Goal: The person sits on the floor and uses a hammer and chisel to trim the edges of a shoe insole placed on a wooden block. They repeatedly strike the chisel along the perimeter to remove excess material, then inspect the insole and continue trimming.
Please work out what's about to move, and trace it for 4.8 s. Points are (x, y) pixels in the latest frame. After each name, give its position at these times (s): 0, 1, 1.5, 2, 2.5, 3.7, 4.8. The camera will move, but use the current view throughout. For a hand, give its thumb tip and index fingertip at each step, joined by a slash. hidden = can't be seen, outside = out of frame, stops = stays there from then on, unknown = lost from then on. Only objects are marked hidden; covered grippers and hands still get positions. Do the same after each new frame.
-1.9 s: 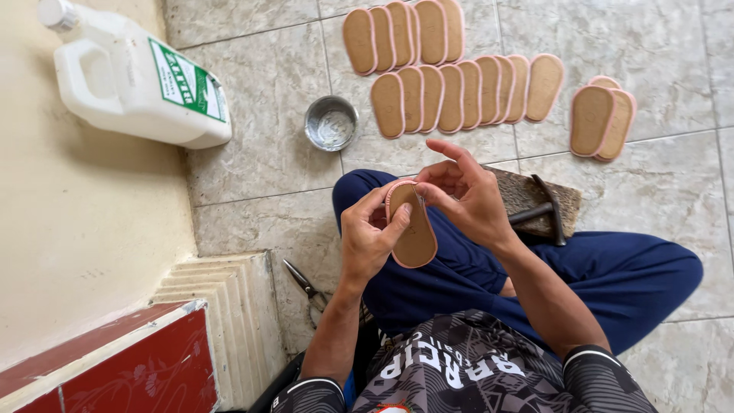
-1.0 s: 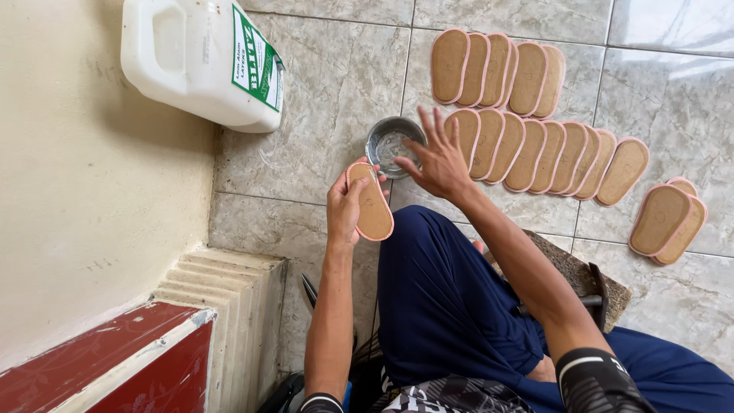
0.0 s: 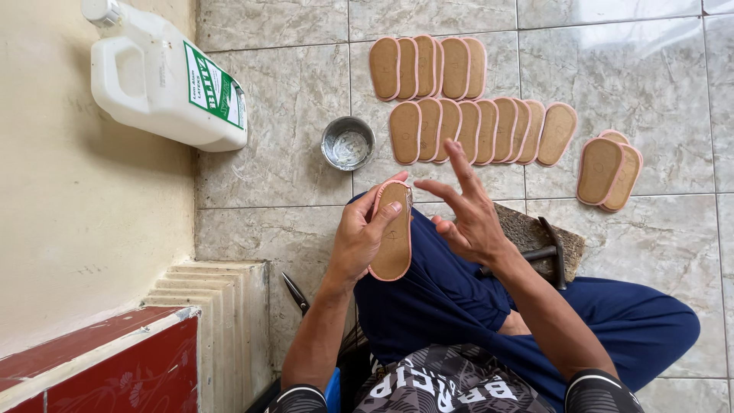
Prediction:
tan insole with pink edge and back: (391, 231) (409, 239) (426, 246) (441, 257) (442, 262) (452, 273) (452, 266)
left hand: (398, 202)/(404, 175) (414, 211)/(414, 179) (433, 216)/(432, 183) (452, 233)/(451, 193) (452, 237)/(448, 197) (460, 249)/(459, 211) (451, 245)/(450, 218)
right hand: (440, 223)/(418, 186) (460, 241)/(437, 188) (473, 259)/(453, 209) (488, 267)/(463, 215) (505, 270)/(475, 212) (488, 231)/(506, 197) (482, 249)/(500, 212)

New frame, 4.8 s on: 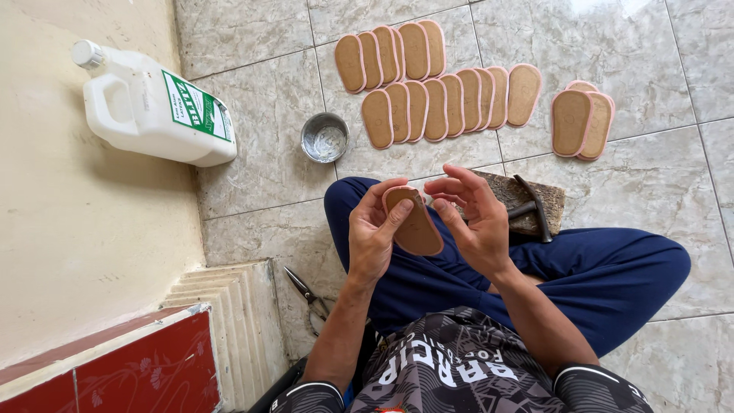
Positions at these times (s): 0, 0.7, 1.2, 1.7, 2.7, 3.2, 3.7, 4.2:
tan insole with pink edge and back: (413, 223) (306, 221) (320, 214) (349, 210) (367, 217) (368, 211) (368, 205) (382, 195)
left hand: (409, 203)/(405, 180) (287, 213)/(282, 201) (308, 201)/(310, 191) (346, 186)/(352, 177) (367, 194)/(370, 178) (365, 188)/(364, 167) (365, 187)/(358, 166) (377, 186)/(372, 169)
right hand: (438, 203)/(448, 165) (344, 164)/(348, 119) (335, 151)/(343, 142) (400, 162)/(365, 164) (399, 211)/(375, 173) (393, 235)/(392, 159) (400, 238)/(406, 161) (401, 243)/(419, 163)

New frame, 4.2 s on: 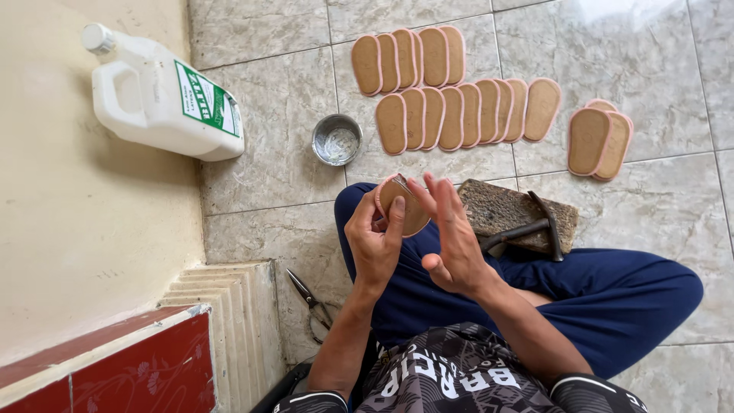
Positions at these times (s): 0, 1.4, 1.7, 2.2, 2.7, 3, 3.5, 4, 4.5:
tan insole with pink edge and back: (403, 206) (417, 213) (421, 258) (408, 255) (258, 164) (281, 193) (533, 209) outside (728, 215)
left hand: (399, 198)/(393, 179) (413, 210)/(404, 181) (404, 211)/(420, 211) (406, 200)/(426, 225) (246, 187)/(238, 184) (271, 205)/(265, 199) (509, 227)/(506, 217) (513, 256)/(512, 250) (643, 205)/(619, 182)
right hand: (425, 261)/(446, 179) (463, 236)/(481, 198) (487, 217)/(502, 194) (508, 213)/(510, 195) (486, 209)/(481, 197) (472, 212)/(465, 203) (529, 221)/(559, 194) outside (595, 302)/(604, 250)

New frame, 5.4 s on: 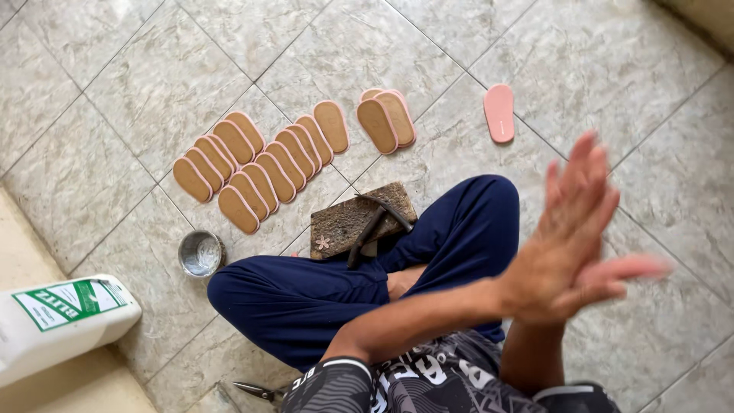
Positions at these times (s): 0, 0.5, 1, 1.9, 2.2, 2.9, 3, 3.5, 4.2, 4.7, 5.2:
tan insole with pink edge: (377, 126) (377, 126) (377, 126) (377, 126) (369, 130) (364, 186) (359, 207) (345, 223) (329, 202) (347, 212) (332, 188)
left hand: (628, 270)/(602, 184) (584, 202)/(585, 159) (527, 179)/(531, 178) (399, 227)/(408, 241) (358, 190)/(343, 169) (371, 196)/(370, 180) (366, 197)/(368, 180) (349, 213)/(349, 187) (321, 192)/(316, 174) (305, 201)/(315, 189) (320, 209)/(312, 201)
right hand: (623, 294)/(582, 192) (572, 222)/(555, 203) (514, 205)/(531, 180) (388, 142)/(404, 113) (377, 139)/(389, 95) (372, 176)/(363, 134) (379, 168)/(365, 136) (379, 212)/(364, 167) (357, 250)/(352, 204) (376, 213)/(390, 167) (406, 167)/(411, 148)

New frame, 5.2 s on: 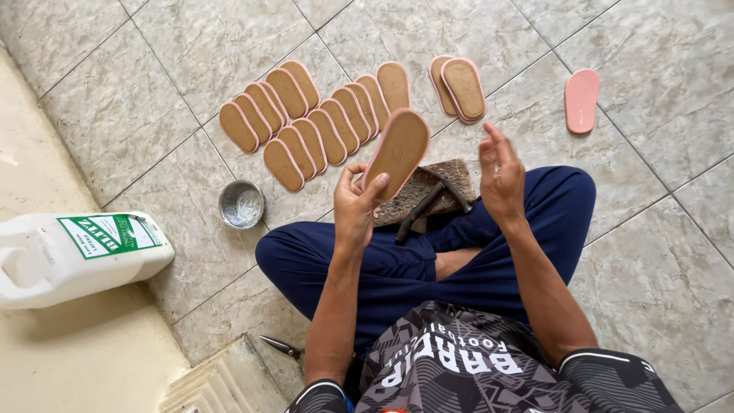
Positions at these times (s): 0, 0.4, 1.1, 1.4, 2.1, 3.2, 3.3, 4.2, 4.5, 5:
tan insole with pink edge: (396, 155) (420, 152) (376, 185) (405, 186) (434, 175) (451, 184) (452, 182) (447, 184) (453, 185) (454, 185)
dark metal hammer: (427, 202) (427, 202) (427, 202) (427, 202) (491, 183) (514, 123) (510, 124) (483, 133) (509, 130) (488, 126)
left hand: (383, 176)/(372, 166) (379, 173)/(408, 168) (391, 195)/(387, 187) (401, 191)/(396, 182) (437, 173)/(413, 168) (456, 176)/(455, 168) (456, 174)/(457, 166) (456, 173)/(448, 164) stops
right hand: (481, 143)/(485, 124) (439, 162)/(468, 118) (452, 217)/(453, 197) (450, 210)/(442, 175) (503, 184)/(515, 156) (479, 165)/(507, 141) (475, 169)/(509, 138) (459, 184)/(497, 148) (482, 165)/(521, 143) (462, 170)/(496, 152)

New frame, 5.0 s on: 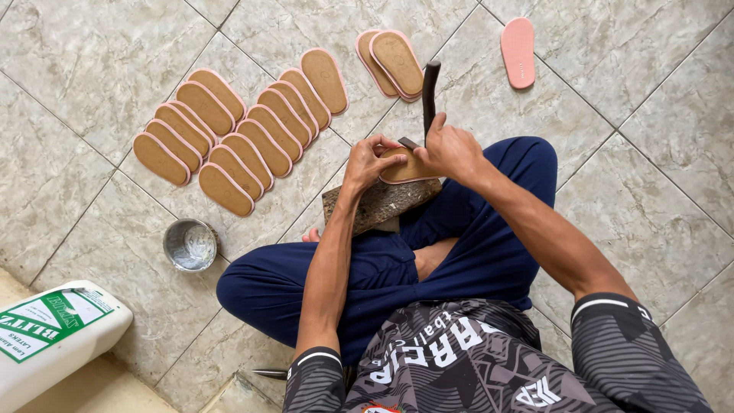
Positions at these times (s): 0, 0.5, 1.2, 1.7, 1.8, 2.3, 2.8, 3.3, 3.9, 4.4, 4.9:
right hand: (413, 148)/(443, 121) (416, 147)/(446, 104) (417, 149)/(446, 106) (427, 151)/(449, 109) (426, 147)/(455, 114) (421, 153)/(443, 116) (415, 142)/(438, 106) (417, 144)/(450, 102) (417, 152)/(439, 117) (414, 148)/(432, 103) (415, 142)/(440, 97)

